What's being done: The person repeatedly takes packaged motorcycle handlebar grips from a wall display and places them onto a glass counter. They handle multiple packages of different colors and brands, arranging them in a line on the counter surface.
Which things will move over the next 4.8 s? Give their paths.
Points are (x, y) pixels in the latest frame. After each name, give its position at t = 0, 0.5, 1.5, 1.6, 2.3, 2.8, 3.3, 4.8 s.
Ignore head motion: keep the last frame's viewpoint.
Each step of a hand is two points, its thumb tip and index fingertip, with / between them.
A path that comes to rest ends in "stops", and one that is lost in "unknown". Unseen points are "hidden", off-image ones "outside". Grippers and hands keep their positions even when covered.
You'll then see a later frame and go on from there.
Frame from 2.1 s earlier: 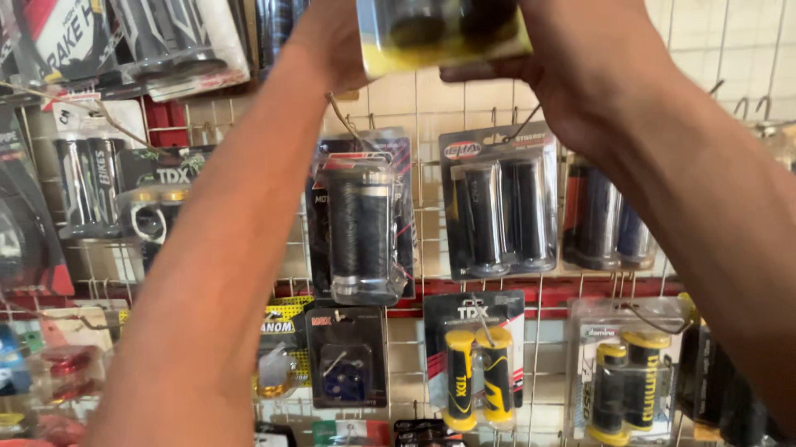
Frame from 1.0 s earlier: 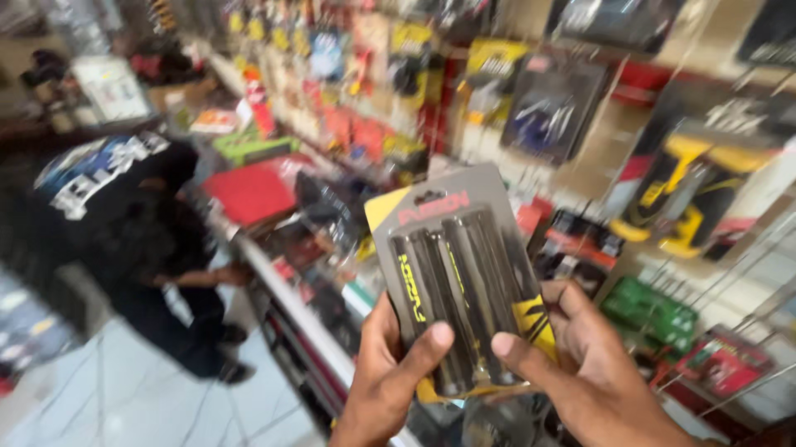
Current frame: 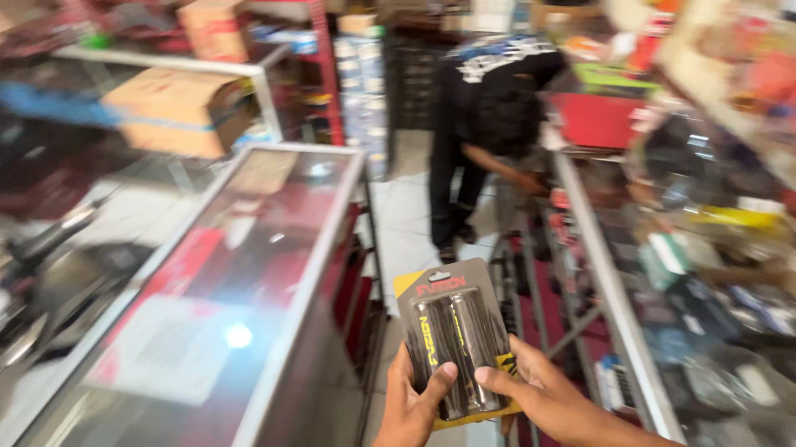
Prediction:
black grips in grey and yellow Fuzion pack: (455, 344) (270, 441) (56, 416) (38, 421) (32, 418) (38, 416) (42, 418) hidden
left hand: (451, 364)/(442, 326) outside/(245, 446) outside outside outside outside outside (384, 323)/(378, 296)
right hand: (478, 373)/(470, 340) outside/(308, 417) (76, 416)/(90, 372) (60, 418)/(76, 380) (52, 445)/(51, 396) (69, 440)/(63, 406) (93, 419)/(72, 412) (401, 314)/(402, 291)

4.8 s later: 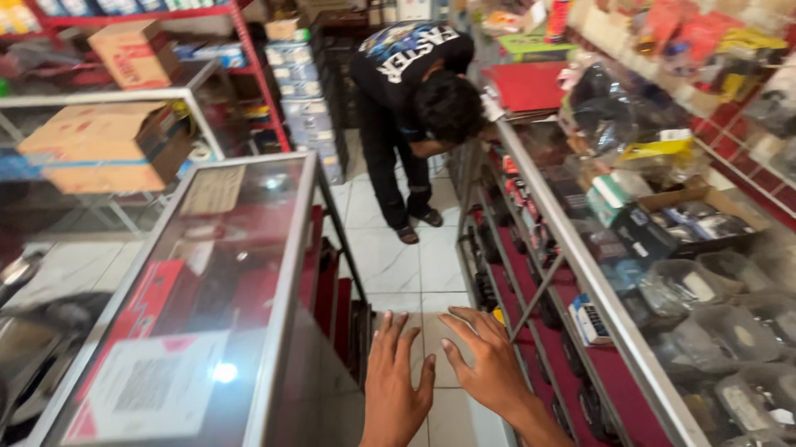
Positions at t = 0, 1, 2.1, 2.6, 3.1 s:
left hand: (430, 357)/(416, 328) (648, 269)/(660, 234) outside outside outside
right hand: (447, 344)/(443, 316) (682, 263)/(701, 243) outside outside unknown

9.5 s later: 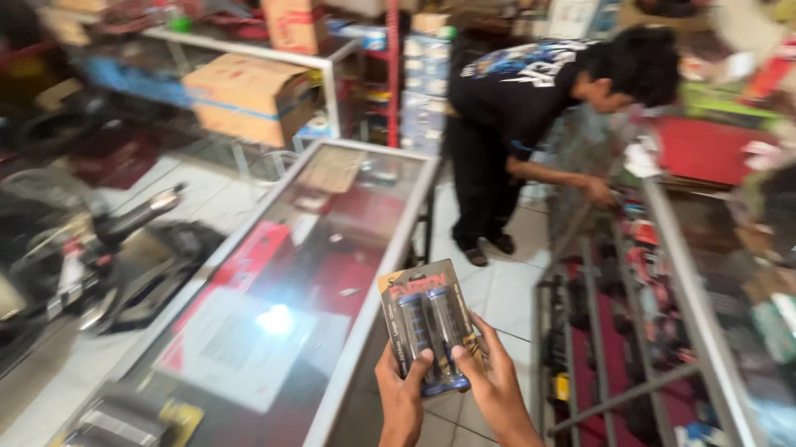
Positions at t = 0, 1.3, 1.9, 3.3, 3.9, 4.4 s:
blue and black grips in Fuzion pack: (430, 329) (230, 298) (218, 292) (282, 283) (282, 283) hidden
left hand: (428, 354)/(422, 335) (286, 338)/(252, 329) (267, 331)/(234, 316) (372, 314)/(350, 289) (514, 339)/(510, 305) (619, 330)/(627, 290)
right hand: (457, 354)/(467, 318) (269, 306)/(270, 289) (253, 299)/(252, 282) (381, 303)/(374, 284) (527, 332)/(526, 304) (659, 321)/(679, 293)

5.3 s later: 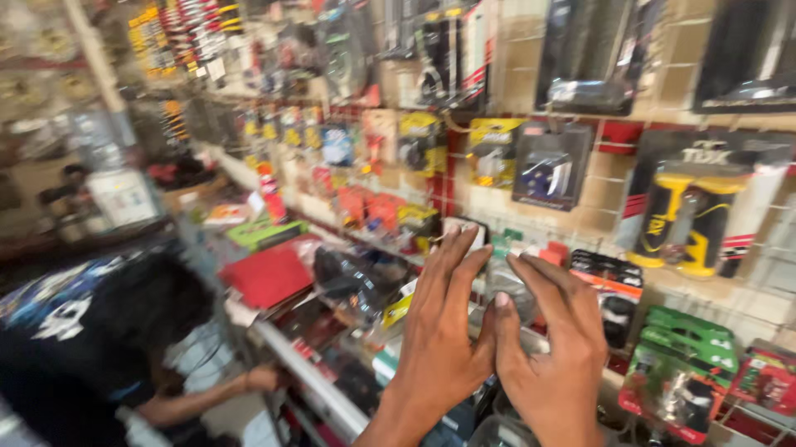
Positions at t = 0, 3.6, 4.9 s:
black and silver grips in cream pack: hidden outside (328, 445)
left hand: (497, 301)/(484, 246) outside outside
right hand: (505, 297)/(517, 259) outside outside/(361, 439)

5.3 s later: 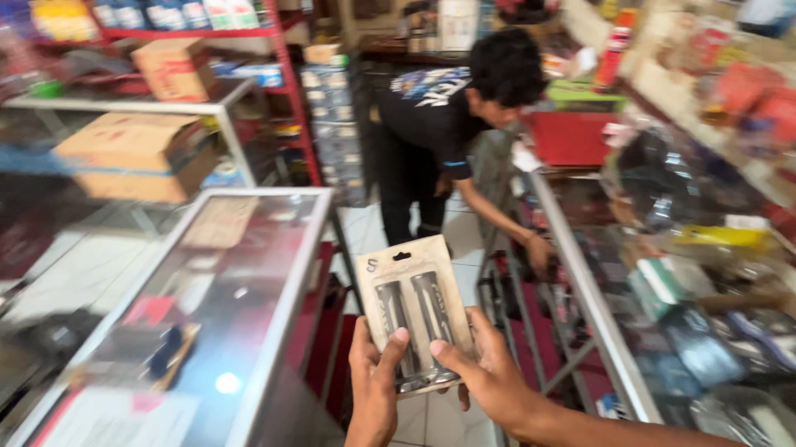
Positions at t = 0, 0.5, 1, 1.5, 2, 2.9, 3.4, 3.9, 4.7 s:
blue and black grips in Fuzion pack: (139, 356) (139, 356) (139, 356) (50, 427) (71, 399) (69, 392) (67, 394) (69, 404) (82, 379)
black and silver grips in cream pack: (415, 315) (239, 433) (168, 421) (106, 373) (120, 336) (126, 335) (127, 340) (127, 344) (120, 322)
left hand: (403, 332)/(398, 317) (267, 423)/(265, 416) (210, 417)/(195, 415) (136, 394)/(92, 399) (136, 394)/(108, 383) (130, 396)/(108, 382) (132, 397)/(110, 385) (155, 396)/(130, 382) (303, 349)/(297, 340)
right hand: (436, 344)/(440, 326) (305, 419)/(307, 398) (244, 398)/(242, 368) (178, 349)/(177, 338) (158, 321)/(164, 319) (161, 326)/(164, 312) (162, 330)/(168, 317) (180, 326)/(181, 305) (332, 359)/(328, 336)

